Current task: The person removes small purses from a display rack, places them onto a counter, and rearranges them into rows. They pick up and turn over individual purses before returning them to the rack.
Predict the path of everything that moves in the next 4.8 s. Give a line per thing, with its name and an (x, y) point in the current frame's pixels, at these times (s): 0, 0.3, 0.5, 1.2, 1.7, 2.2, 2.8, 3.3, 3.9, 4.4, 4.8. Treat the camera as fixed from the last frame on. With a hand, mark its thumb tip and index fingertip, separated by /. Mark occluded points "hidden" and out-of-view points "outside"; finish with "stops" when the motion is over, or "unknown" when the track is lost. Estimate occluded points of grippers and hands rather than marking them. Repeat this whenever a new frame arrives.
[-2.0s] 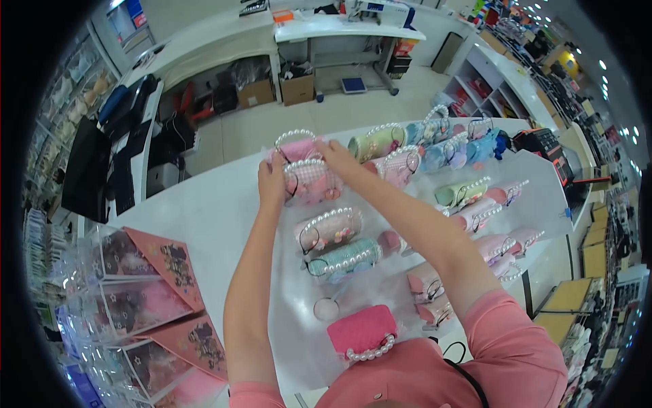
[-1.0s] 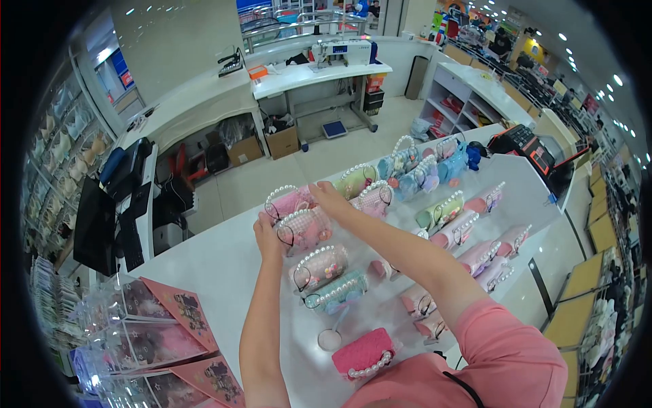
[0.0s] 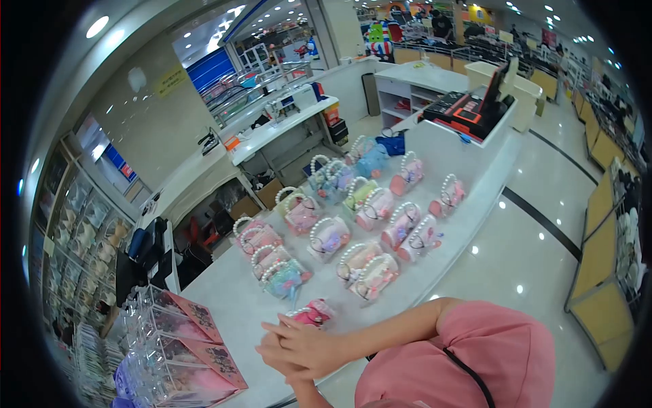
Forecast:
left hand: (286, 331)/(267, 325) (364, 361)/(348, 358) (388, 376)/(373, 373) outside outside outside outside outside outside outside outside
right hand: (289, 378)/(261, 347) outside/(356, 389) outside outside unknown

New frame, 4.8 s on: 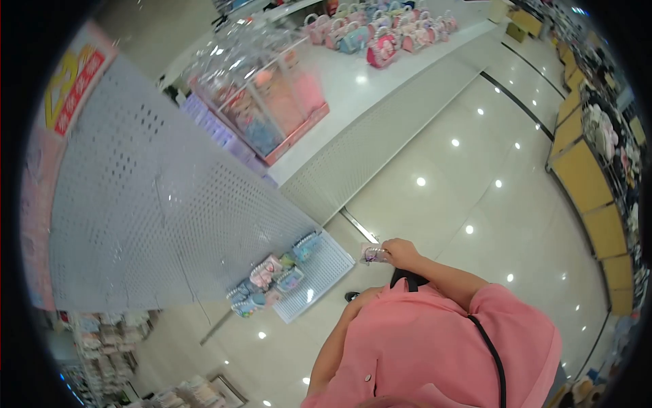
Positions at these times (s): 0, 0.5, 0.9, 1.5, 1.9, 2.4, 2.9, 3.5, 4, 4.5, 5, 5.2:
beige-pink glitter purse with pearl handle: (375, 255) (418, 196) (421, 174) (374, 83) (343, 77) (344, 81) (345, 75) stops
left hand: (390, 287)/(392, 294) (453, 243)/(450, 249) (427, 183)/(415, 177) (380, 85)/(364, 82) (348, 73)/(335, 77) (347, 76)/(336, 82) (346, 75)/(336, 81) (346, 75)/(335, 82) (349, 78)/(332, 86) (351, 84)/(333, 92) (376, 92)/(360, 91) (388, 101)/(375, 102)
right hand: (384, 254)/(386, 251) (441, 192)/(442, 191) (453, 146)/(452, 146) (386, 55)/(386, 51) (349, 52)/(347, 50) (367, 59)/(360, 51) (370, 65)/(363, 57) (371, 72)/(367, 65) (367, 74)/(361, 65) (373, 80)/(369, 75) (386, 108)/(378, 110) (401, 117)/(390, 120)

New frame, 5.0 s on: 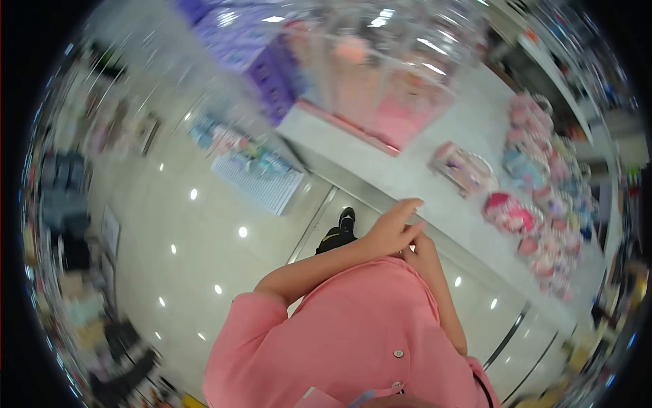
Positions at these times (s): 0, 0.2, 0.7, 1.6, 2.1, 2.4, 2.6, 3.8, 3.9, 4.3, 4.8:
light pink purse with bow and pearl handle: (230, 140) (230, 140) (230, 140) (230, 140) (226, 136) (219, 143) (209, 159) (214, 311) (226, 318) (302, 332) (461, 265)
left hand: (420, 226)/(420, 202) (401, 248)/(400, 229) (341, 291)/(341, 275) (174, 275)/(172, 267) (146, 236)/(149, 234) (140, 222)/(144, 220) (139, 217)/(143, 213) (205, 303)/(209, 299) (213, 310)/(217, 307) (292, 317)/(301, 315) (443, 235)/(460, 237)
right hand: (400, 242)/(400, 230) (384, 267)/(379, 251) (336, 312)/(330, 300) (213, 189)/(222, 183) (225, 139)/(232, 134) (218, 148)/(224, 145) (207, 171)/(216, 161) (218, 330)/(230, 330) (232, 336)/(245, 336) (306, 351)/(312, 351) (459, 296)/(473, 294)

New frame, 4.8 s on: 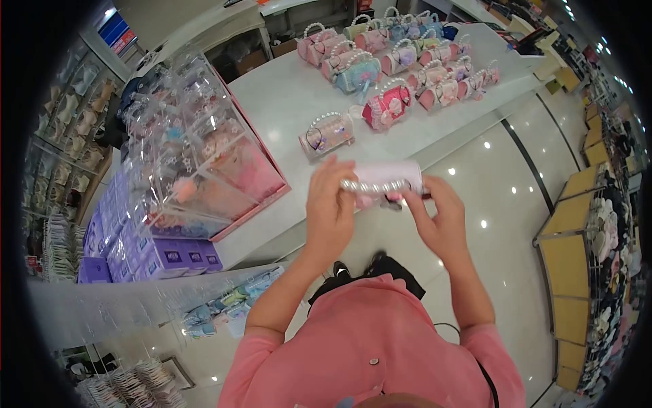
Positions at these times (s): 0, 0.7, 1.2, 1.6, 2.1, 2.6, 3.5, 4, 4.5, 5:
light pink purse with bow and pearl handle: (383, 181) (301, 80) (296, 87) (294, 91) (295, 94) stops
left hand: (345, 188)/(353, 174) (281, 80)/(285, 82) (283, 87)/(271, 85) (287, 93)/(275, 99) (285, 96)/(271, 103) (296, 131)/(282, 133) (314, 144)/(293, 144) (335, 176)/(310, 176) (352, 266)/(325, 270) (372, 379)/(354, 384)
right hand: (409, 194)/(414, 180) (306, 69)/(312, 75) (304, 79)/(309, 81) (303, 83)/(307, 83) (305, 81)/(310, 82) (332, 101)/(330, 93) (354, 107)/(350, 90) (378, 176)/(363, 181) (394, 255)/(394, 268) (393, 389)/(394, 397)

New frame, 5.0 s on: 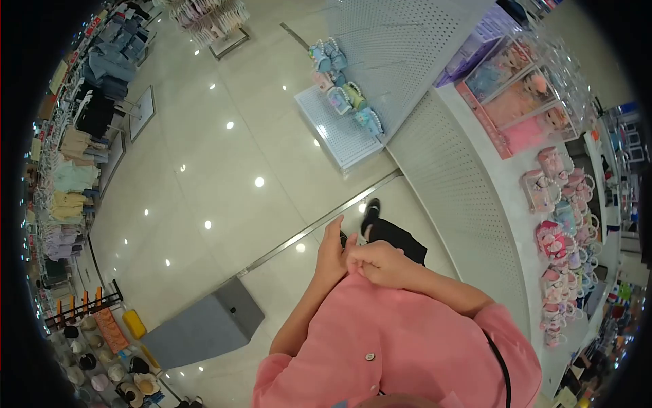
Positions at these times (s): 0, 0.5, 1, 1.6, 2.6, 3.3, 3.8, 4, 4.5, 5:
blue purse with colorful charms and pearl handle: (321, 58) (321, 58) (321, 58) (319, 57) (304, 69) (325, 151) (441, 222) (494, 244) (580, 224) (600, 183)
left hand: (356, 238)/(343, 216) (288, 186)/(275, 173) (274, 86)/(269, 84) (292, 42)/(292, 42) (287, 52)/(292, 46) (296, 125)/(319, 108) (424, 187)/(461, 172) (489, 205)/(524, 191) (580, 214)/(597, 194) (600, 184)/(603, 157)
right hand: (368, 265)/(356, 269) (286, 187)/(278, 192) (292, 84)/(286, 82) (321, 63)/(326, 68) (296, 54)/(301, 57) (301, 153)/(321, 161) (436, 231)/(454, 244) (494, 254)/(511, 269) (586, 246)/(596, 252) (607, 205)/(611, 199)

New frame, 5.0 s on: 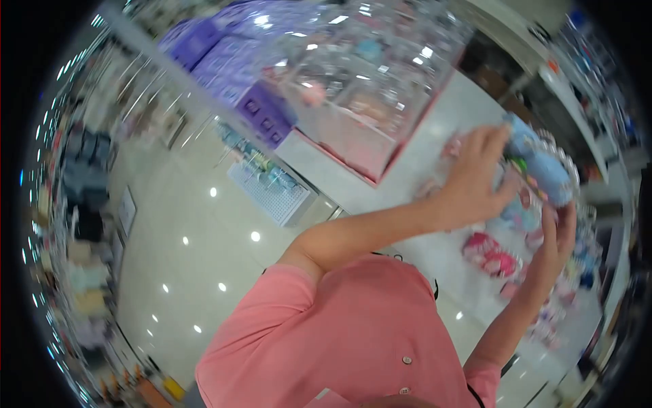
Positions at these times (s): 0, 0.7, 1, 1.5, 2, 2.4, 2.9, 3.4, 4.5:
blue purse with colorful charms and pearl handle: (537, 161) (547, 95) (527, 98) (494, 116) (492, 117) (496, 118) (492, 118) (492, 118) hidden
left hand: (511, 183)/(502, 124) (530, 101)/(511, 61) (517, 93)/(506, 76) (487, 104)/(477, 96) (484, 106)/(472, 98) (489, 101)/(471, 88) (515, 193)/(517, 165) (375, 261)/(378, 249) (174, 285)/(177, 279)
right hand: (548, 208)/(561, 189) (558, 127)/(567, 112) (537, 120)/(539, 113) (501, 128)/(503, 127) (500, 129)/(502, 131) (516, 129)/(525, 127) (522, 241)/(513, 232) (366, 307)/(372, 324) (175, 246)/(183, 254)

